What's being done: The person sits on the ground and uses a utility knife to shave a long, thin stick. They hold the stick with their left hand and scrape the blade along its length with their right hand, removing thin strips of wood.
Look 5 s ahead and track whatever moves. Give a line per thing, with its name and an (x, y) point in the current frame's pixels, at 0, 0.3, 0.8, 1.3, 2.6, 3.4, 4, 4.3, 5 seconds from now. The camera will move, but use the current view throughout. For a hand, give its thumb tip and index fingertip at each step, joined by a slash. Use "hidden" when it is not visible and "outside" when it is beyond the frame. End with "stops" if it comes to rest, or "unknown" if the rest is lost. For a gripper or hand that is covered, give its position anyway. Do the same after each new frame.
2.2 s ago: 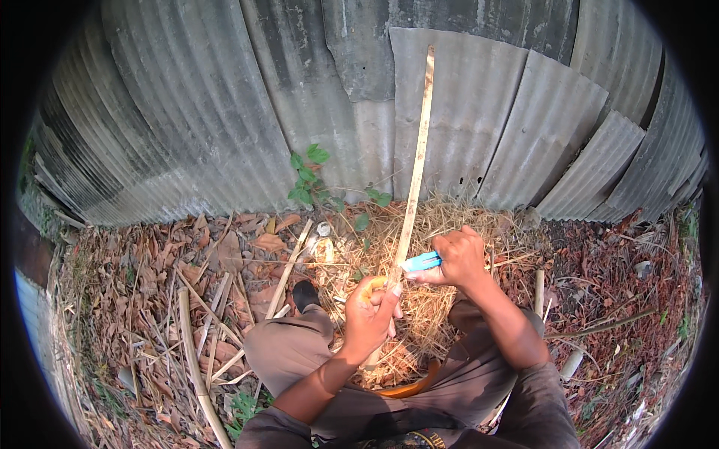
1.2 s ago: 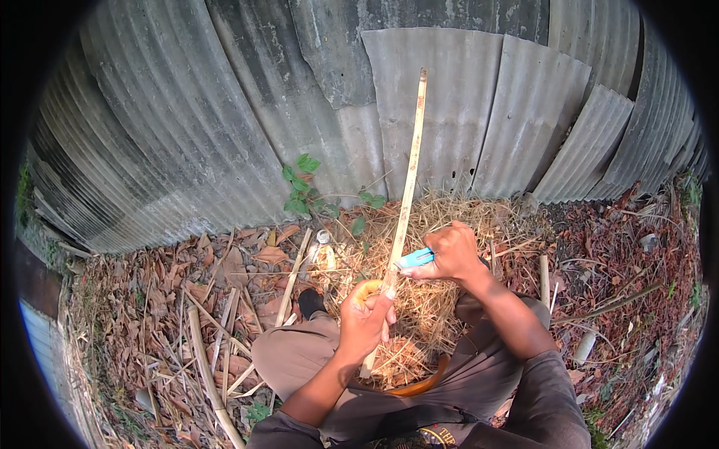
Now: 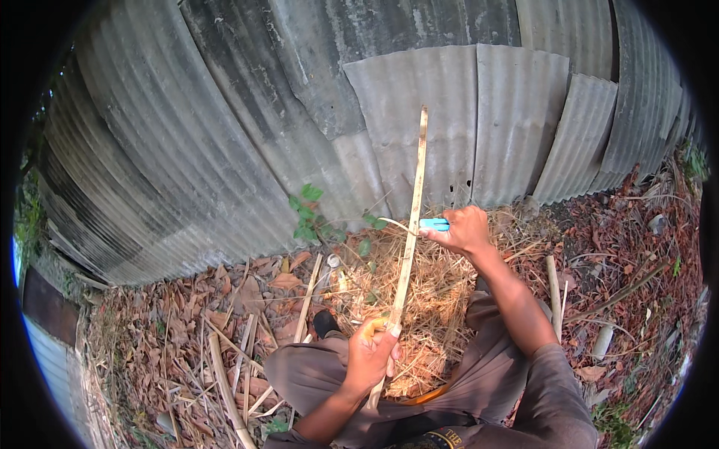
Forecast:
long thin bamboo stick: (408, 260) (411, 293) (390, 318) (387, 321) (379, 313) (424, 315) (394, 329) (395, 318) (377, 311)
blue utility knife: (436, 224) (447, 218) (423, 234) (421, 232) (452, 215) (479, 185) (456, 208) (444, 219) (480, 209)
left hand: (395, 333)/(395, 327) (385, 381)/(384, 374) (365, 419)/(371, 414) (364, 416)/(368, 413) (355, 416)/(354, 413) (370, 429)/(371, 428) (361, 427)/(359, 422) (359, 422)/(358, 418) (353, 415)/(349, 410)
right hand: (424, 231)/(451, 223) (431, 230)/(457, 220) (411, 251)/(437, 232) (409, 248)/(434, 228) (443, 219)/(465, 221) (468, 186)/(486, 191) (493, 209)/(510, 214) (432, 232)/(432, 224) (479, 219)/(489, 218)

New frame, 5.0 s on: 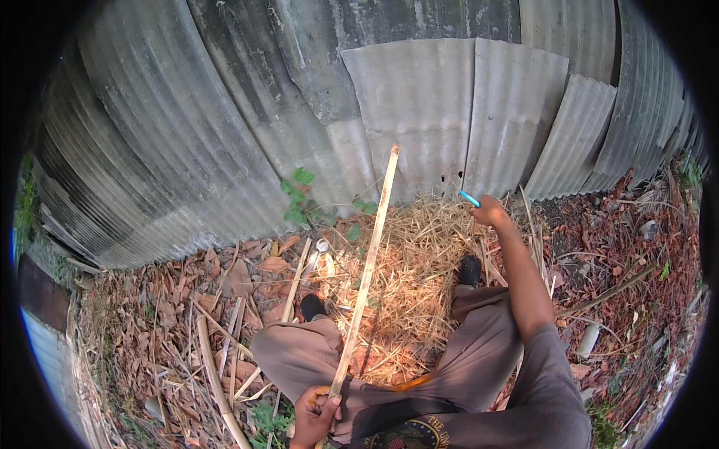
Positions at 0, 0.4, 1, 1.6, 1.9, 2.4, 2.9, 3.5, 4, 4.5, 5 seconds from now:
long thin bamboo stick: (363, 294) (326, 262) (375, 245) (377, 225) (379, 243) (352, 256) (361, 258) (390, 282) (386, 283) (391, 290) (388, 293)
blue utility knife: (471, 200) (364, 286) (373, 291) (376, 284) (380, 275) (380, 291) (380, 294) (421, 214) (416, 223) (426, 215) (417, 241)
left hand: (337, 398)/(333, 393) (332, 360)/(325, 354) (355, 352)/(355, 348) (367, 350)/(355, 338) (374, 353)/(364, 337) (360, 343)/(346, 325) (366, 352)/(353, 333) (372, 385)/(361, 367) (369, 391)/(360, 372) (366, 401)/(356, 384) (363, 404)/(353, 387)
right hand: (469, 209)/(479, 209) (358, 305)/(383, 283) (353, 307)/(362, 304) (355, 298)/(368, 302) (360, 289)/(373, 297) (372, 311)/(401, 286) (374, 300)/(408, 277) (401, 231)/(434, 230) (394, 243)/(428, 238) (404, 228)/(437, 232) (403, 259)/(432, 241)

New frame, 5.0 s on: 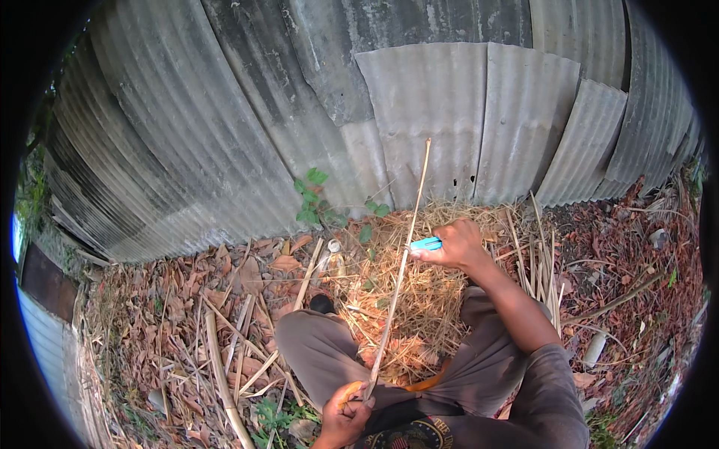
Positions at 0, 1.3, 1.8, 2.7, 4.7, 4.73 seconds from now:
long thin bamboo stick: (397, 294) (364, 273) (401, 191) (377, 253) (366, 284) (366, 283)
blue utility knife: (427, 244) (471, 196) (412, 229) (395, 266) (384, 292) (384, 291)
left hand: (367, 403)/(358, 385) (344, 380)/(334, 363) (381, 272)/(376, 250) (361, 343)/(355, 326) (360, 375)/(350, 356) (360, 374)/(350, 355)
right hand: (413, 260)/(442, 244) (454, 194)/(477, 215) (395, 246)/(424, 230) (385, 273)/(418, 262) (376, 311)/(403, 282) (376, 310)/(403, 280)

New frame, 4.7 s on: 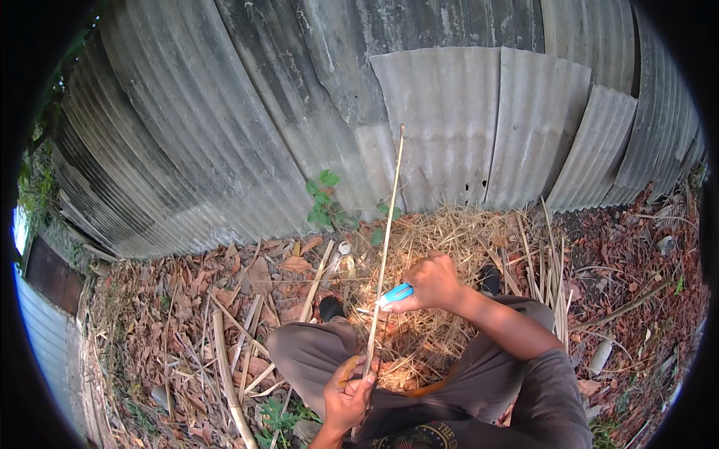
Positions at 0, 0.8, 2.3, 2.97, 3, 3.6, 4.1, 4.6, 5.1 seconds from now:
long thin bamboo stick: (380, 285) (372, 305) (418, 301) (416, 275) (415, 269) (443, 236) (446, 239) (442, 245) (399, 239)
blue utility knife: (398, 294) (391, 302) (453, 212) (478, 195) (468, 196) (480, 194) (487, 191) (484, 194) (414, 275)
left hand: (371, 376)/(361, 357) (363, 397)/(354, 380) (388, 405)/(387, 391) (375, 389)/(373, 375) (378, 383)/(373, 367) (404, 325)/(393, 304) (408, 314)/(409, 301) (405, 319)/(410, 303) (384, 301)/(387, 284)
right hand: (389, 313)/(416, 284) (382, 321)/(413, 301) (437, 219)/(467, 223) (464, 194)/(465, 214) (453, 199)/(453, 216) (454, 199)/(464, 205) (462, 195)/(461, 202) (463, 194)/(455, 202) (403, 288)/(436, 277)

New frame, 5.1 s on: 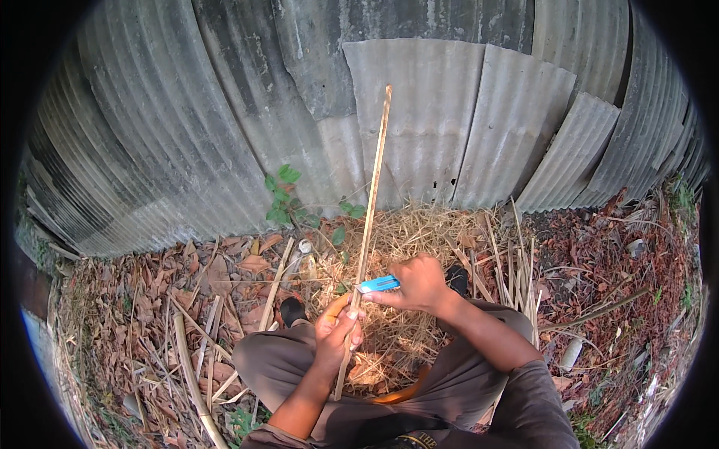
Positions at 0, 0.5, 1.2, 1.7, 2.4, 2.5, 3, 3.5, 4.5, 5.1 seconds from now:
long thin bamboo stick: (365, 245) (362, 257) (377, 268) (382, 294) (384, 311) (392, 310) (392, 318) (355, 310) (402, 234) (364, 248)
blue utility knife: (382, 284) (375, 292) (403, 246) (410, 243) (421, 229) (433, 218) (439, 208) (446, 200) (462, 183) (379, 283)
left hand: (351, 313)/(352, 294) (353, 316)/(354, 298) (366, 339)/(365, 323) (367, 373)/(368, 364) (355, 408)/(359, 402) (355, 408)/(360, 405) (347, 423)/(354, 419) (329, 411)/(332, 400) (378, 310)/(371, 292) (353, 302)/(349, 288)
right hand: (370, 299)/(406, 286) (367, 309)/(400, 286) (387, 257)/(419, 250) (395, 255)/(427, 246) (404, 238)/(434, 229) (415, 227)/(445, 222) (429, 210)/(454, 209) (459, 197)/(476, 217) (446, 178)/(445, 195) (364, 300)/(400, 281)

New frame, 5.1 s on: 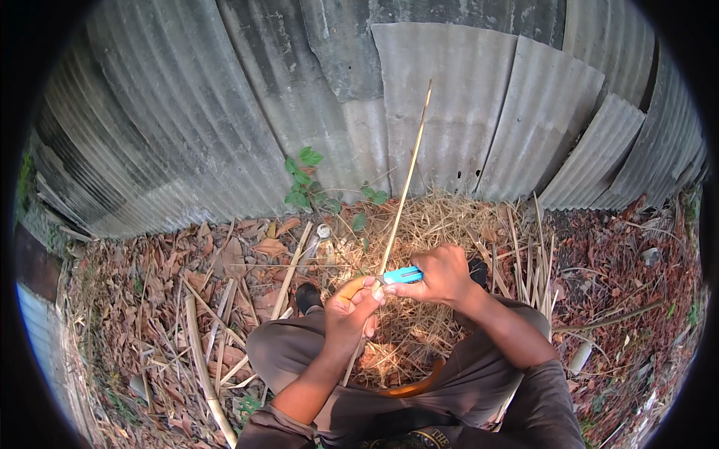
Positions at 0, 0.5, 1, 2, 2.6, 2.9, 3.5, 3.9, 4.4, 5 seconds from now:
long thin bamboo stick: (392, 238) (405, 254) (391, 238) (407, 291) (401, 311) (404, 323) (345, 306) (384, 232) (385, 231) (388, 243)
blue utility knife: (404, 275) (437, 226) (399, 284) (447, 221) (451, 211) (473, 197) (453, 226) (441, 243) (404, 277) (402, 281)
left hand: (378, 294)/(374, 279) (387, 307)/(384, 291) (375, 301)/(376, 291) (378, 381)/(376, 364) (358, 423)/(357, 418) (345, 436)/(346, 436) (320, 415)/(314, 406) (370, 299)/(363, 283) (376, 303)/(367, 287) (380, 310)/(372, 297)
right hand: (389, 293)/(426, 274) (417, 235)/(452, 237) (387, 302)/(420, 283) (431, 230)/(462, 228) (436, 220)/(463, 215) (459, 200)/(483, 204) (475, 190)/(493, 211) (443, 263)/(459, 249) (392, 294)/(424, 275) (388, 298)/(426, 280)

